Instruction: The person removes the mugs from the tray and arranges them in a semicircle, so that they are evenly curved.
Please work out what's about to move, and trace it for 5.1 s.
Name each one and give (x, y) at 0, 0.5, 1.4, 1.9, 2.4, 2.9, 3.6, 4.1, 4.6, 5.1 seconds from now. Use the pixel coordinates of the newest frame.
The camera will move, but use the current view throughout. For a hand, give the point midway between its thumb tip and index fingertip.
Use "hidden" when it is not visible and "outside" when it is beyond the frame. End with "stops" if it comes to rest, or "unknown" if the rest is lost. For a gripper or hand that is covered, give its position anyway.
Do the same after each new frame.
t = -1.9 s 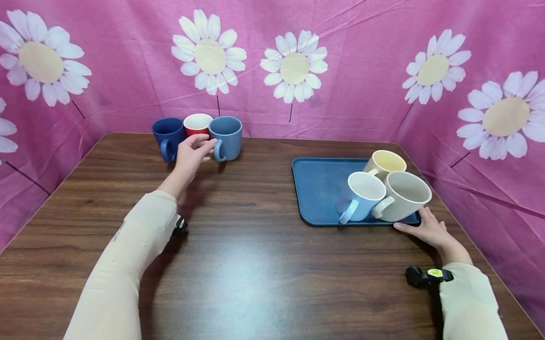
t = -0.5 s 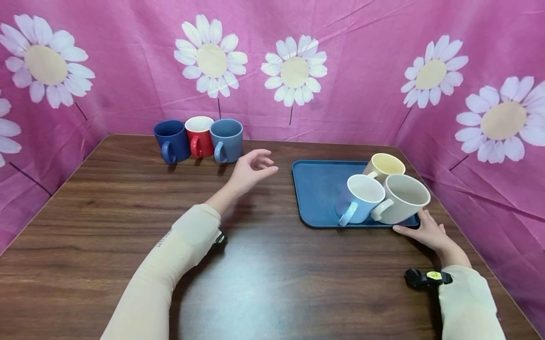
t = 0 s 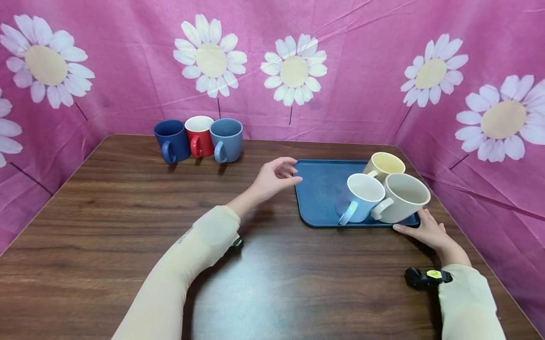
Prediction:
light blue mug with white interior: (363, 198) (363, 198) (363, 198) (364, 197) (364, 198) (350, 187) (298, 167) (267, 159) (250, 158) (245, 159)
left hand: (305, 171) (331, 186) (356, 208) (368, 211) (366, 211) (350, 199) (299, 178) (265, 169) (247, 166) (242, 165)

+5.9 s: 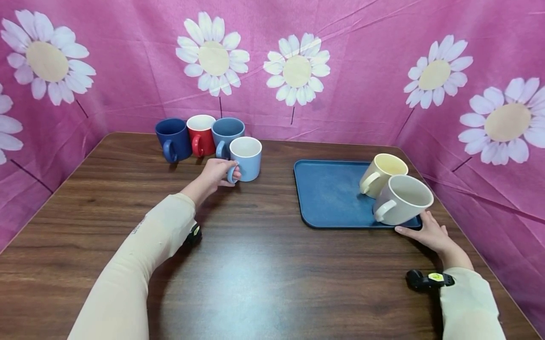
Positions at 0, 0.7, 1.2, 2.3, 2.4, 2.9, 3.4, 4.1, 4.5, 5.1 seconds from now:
left hand: (242, 165) (242, 164) (234, 163) (231, 149) (234, 148) (263, 148) (304, 158) (368, 193) (392, 201) (400, 209)

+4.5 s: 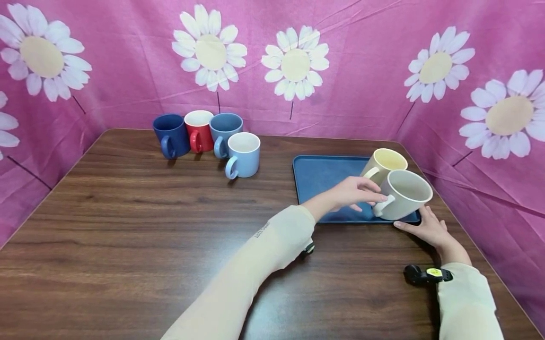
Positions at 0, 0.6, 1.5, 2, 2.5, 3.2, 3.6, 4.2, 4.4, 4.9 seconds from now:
large beige mug: (404, 195) (403, 195) (383, 194) (369, 189) (339, 175) (301, 180) (279, 185) (240, 198) (225, 200) (187, 200)
left hand: (391, 196) (398, 204) (377, 201) (362, 195) (334, 182) (291, 189) (267, 196) (225, 211) (209, 214) (172, 216)

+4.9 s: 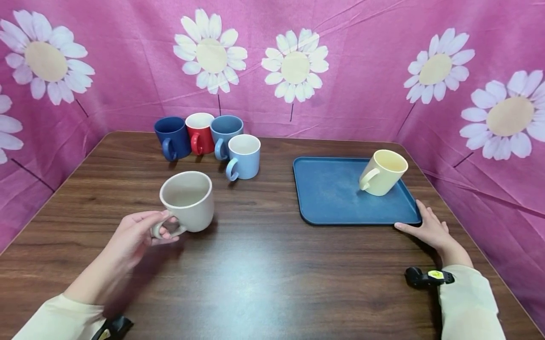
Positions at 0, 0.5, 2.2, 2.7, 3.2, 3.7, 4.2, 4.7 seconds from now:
large beige mug: (187, 201) (160, 189) (137, 149) stops
left hand: (172, 217) (144, 202) (138, 155) (139, 153) (141, 153) (142, 154) (140, 154) (131, 152)

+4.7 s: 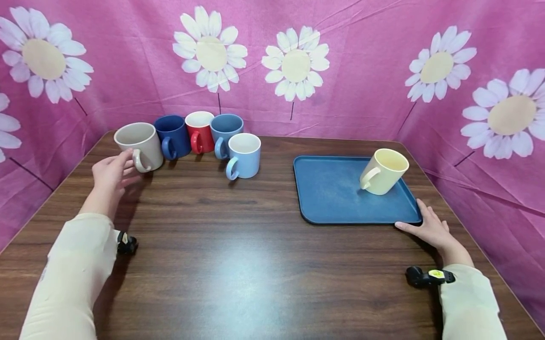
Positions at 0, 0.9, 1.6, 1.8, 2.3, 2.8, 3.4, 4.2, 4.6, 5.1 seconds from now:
pale yellow mug: (386, 171) (386, 171) (386, 171) (386, 171) (386, 171) (386, 171) (386, 171) (383, 173) (376, 178) (365, 184)
left hand: (131, 151) (150, 122) (258, 121) (294, 130) (345, 146) (365, 157) (378, 169) (379, 176) (370, 179) (361, 185)

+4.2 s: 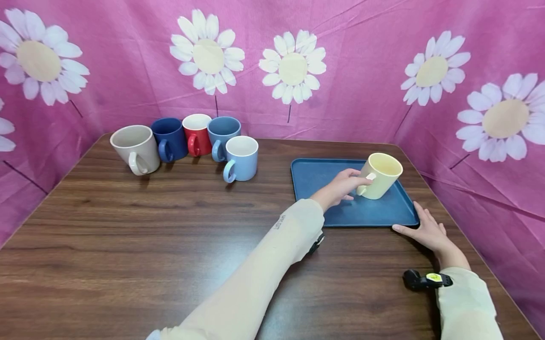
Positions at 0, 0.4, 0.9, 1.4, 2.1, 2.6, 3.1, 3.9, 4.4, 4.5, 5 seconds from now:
pale yellow mug: (380, 176) (372, 181) (362, 186) (346, 186) (318, 178) (285, 181) (263, 182) (254, 180) stops
left hand: (376, 178) (367, 182) (357, 187) (341, 188) (309, 181) (274, 183) (252, 184) (243, 181) (240, 180) stops

